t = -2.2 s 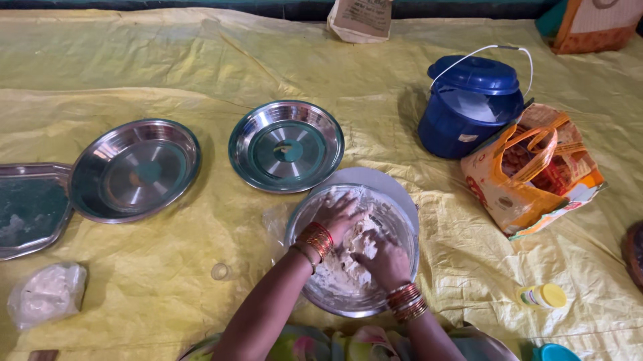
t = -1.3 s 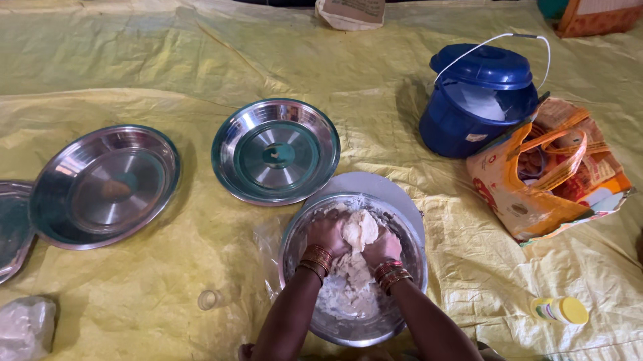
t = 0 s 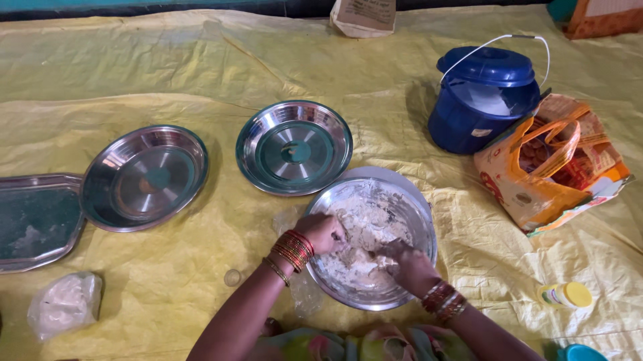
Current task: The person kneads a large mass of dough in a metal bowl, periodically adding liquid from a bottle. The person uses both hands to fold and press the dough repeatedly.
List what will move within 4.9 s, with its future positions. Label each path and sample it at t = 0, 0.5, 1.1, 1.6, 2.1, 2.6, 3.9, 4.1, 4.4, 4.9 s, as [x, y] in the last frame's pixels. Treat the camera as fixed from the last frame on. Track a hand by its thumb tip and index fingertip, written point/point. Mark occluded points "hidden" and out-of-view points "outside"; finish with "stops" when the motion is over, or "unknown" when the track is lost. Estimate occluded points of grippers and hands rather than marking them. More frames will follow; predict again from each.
mass of white dough: [362, 249] [362, 246] [362, 231] [361, 231] [372, 233] [366, 247] [358, 234] [358, 232] [371, 248] [376, 250]
left hand: [343, 249]/[340, 239] [341, 257]/[369, 226] [355, 240]/[352, 213] [353, 231]/[347, 215] [358, 248]/[357, 207] [353, 273]/[363, 221] [352, 235]/[346, 221] [350, 240]/[342, 217] [357, 252]/[345, 217] [354, 242]/[365, 227]
right hand: [390, 271]/[379, 249] [354, 278]/[375, 221] [361, 244]/[379, 215] [364, 236]/[374, 221] [394, 230]/[384, 210] [365, 270]/[366, 216] [364, 236]/[380, 226] [371, 230]/[379, 224] [383, 245]/[386, 210] [384, 269]/[385, 220]

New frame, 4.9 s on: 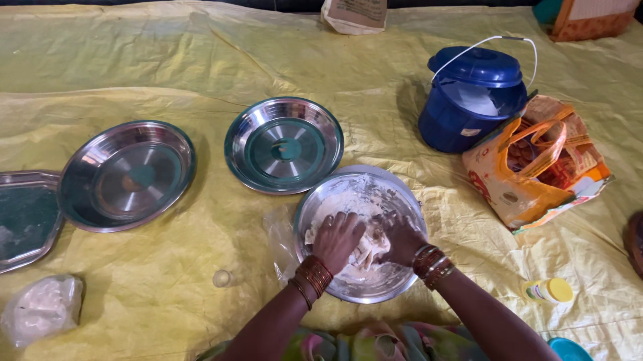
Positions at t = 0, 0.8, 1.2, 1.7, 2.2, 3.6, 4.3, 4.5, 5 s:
mass of white dough: [367, 246] [360, 226] [359, 219] [367, 236] [366, 257] [368, 251] [354, 256] [357, 256] [361, 257]
left hand: [345, 237]/[356, 222] [350, 226]/[348, 203] [349, 221]/[346, 207] [354, 237]/[346, 211] [346, 269]/[362, 244] [347, 268]/[359, 247] [340, 231]/[344, 237] [351, 245]/[353, 232] [348, 279]/[359, 238]
right hand: [374, 264]/[376, 215] [366, 228]/[378, 206] [369, 219]/[382, 208] [376, 235]/[383, 206] [391, 236]/[380, 224] [402, 221]/[404, 212] [360, 251]/[365, 233] [371, 250]/[382, 249] [362, 281]/[366, 227]

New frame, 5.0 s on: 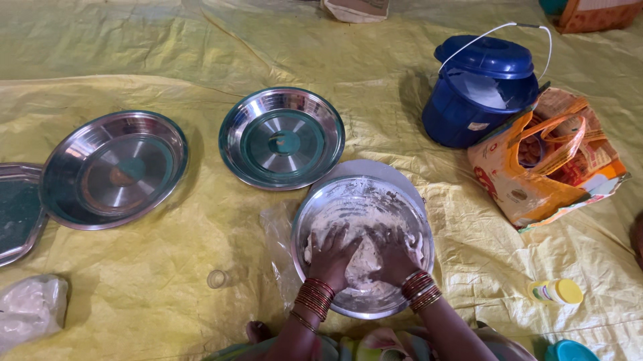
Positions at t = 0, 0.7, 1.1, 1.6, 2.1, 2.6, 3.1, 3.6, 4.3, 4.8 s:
mass of white dough: [362, 256] [362, 230] [364, 230] [364, 239] [351, 244] [358, 228] [367, 239] [365, 234] [359, 217] [356, 227]
left hand: [348, 279]/[360, 236] [353, 227]/[352, 207] [356, 225]/[349, 214] [357, 236]/[341, 213] [323, 221]/[329, 222] [345, 222]/[334, 223] [349, 241]/[348, 218] [333, 241]/[367, 210] [350, 223]/[350, 194] [349, 237]/[344, 207]
right hand: [363, 280]/[366, 224] [365, 235]/[380, 216] [369, 227]/[380, 226] [370, 243]/[383, 226] [357, 245]/[364, 231] [335, 251]/[345, 225] [368, 250]/[375, 229] [343, 266]/[378, 213] [369, 221]/[376, 196] [364, 238]/[377, 208]

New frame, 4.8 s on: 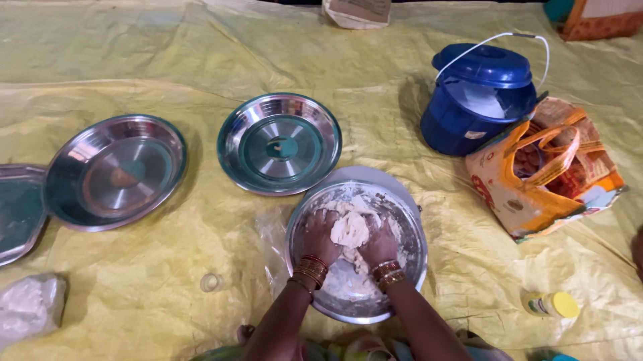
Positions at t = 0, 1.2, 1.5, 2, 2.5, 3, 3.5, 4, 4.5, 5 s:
mass of white dough: [351, 233] [337, 269] [345, 248] [353, 220] [361, 222] [358, 228] [358, 230] [354, 212] [352, 211] [361, 220]
steel mixing bowl: [356, 252] [352, 265] [354, 256] [358, 234] stops
left hand: [343, 243]/[338, 213] [326, 278]/[331, 242] [332, 250]/[336, 225] [345, 215]/[340, 196] [344, 223]/[341, 197] [348, 250]/[341, 200] [346, 239]/[351, 206] [343, 214]/[343, 188] [346, 209]/[338, 187] [349, 230]/[336, 191]
right hand: [359, 244]/[372, 214] [347, 279]/[354, 254] [359, 253]/[367, 236] [364, 219]/[375, 211] [370, 222]/[376, 194] [363, 247]/[376, 209] [358, 247]/[370, 208] [363, 215]/[380, 204] [362, 214]/[375, 206] [371, 232]/[382, 200]

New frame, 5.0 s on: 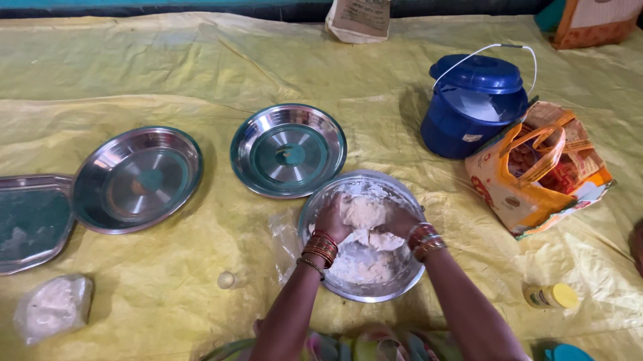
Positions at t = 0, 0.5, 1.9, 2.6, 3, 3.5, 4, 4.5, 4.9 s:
mass of white dough: [366, 219] [366, 245] [364, 222] [378, 239] [371, 240] [380, 240] [381, 238] [377, 231] [373, 230]
left hand: [355, 228]/[342, 191] [347, 243]/[363, 218] [356, 226]/[348, 203] [355, 242]/[362, 224] [355, 244]/[360, 224] [358, 253]/[360, 221] [356, 249]/[363, 221] [361, 253]/[359, 219] [361, 252]/[354, 217]
right hand: [376, 230]/[386, 200] [373, 274]/[374, 218] [376, 220]/[392, 212] [389, 214]/[381, 205] [340, 210]/[340, 208] [412, 224]/[406, 221] [411, 219]/[408, 217] [388, 204]/[382, 196] [375, 240]/[373, 199]

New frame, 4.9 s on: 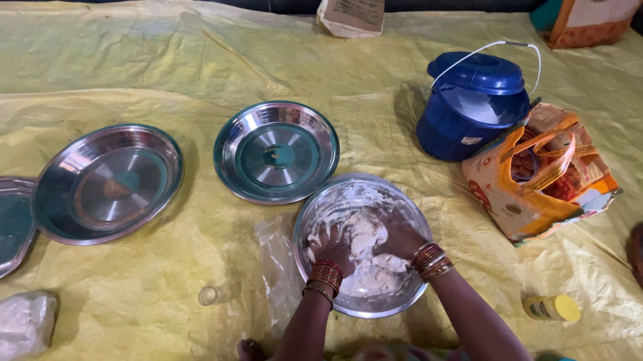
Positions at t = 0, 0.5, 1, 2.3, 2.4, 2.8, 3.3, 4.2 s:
mass of white dough: [367, 241] [356, 238] [359, 241] [364, 232] [363, 237] [368, 225] [350, 221] [356, 231]
left hand: [354, 264]/[347, 226] [346, 262]/[340, 242] [348, 254]/[348, 221] [358, 244]/[341, 214] [356, 246]/[338, 216] [338, 219]/[345, 211] [332, 213]/[338, 207] [357, 231]/[371, 212]
right hand: [370, 252]/[368, 208] [352, 241]/[356, 213] [363, 254]/[362, 212] [380, 242]/[392, 234] [374, 245]/[391, 227] [389, 238]/[390, 207] [342, 247]/[343, 225] [384, 237]/[385, 228]

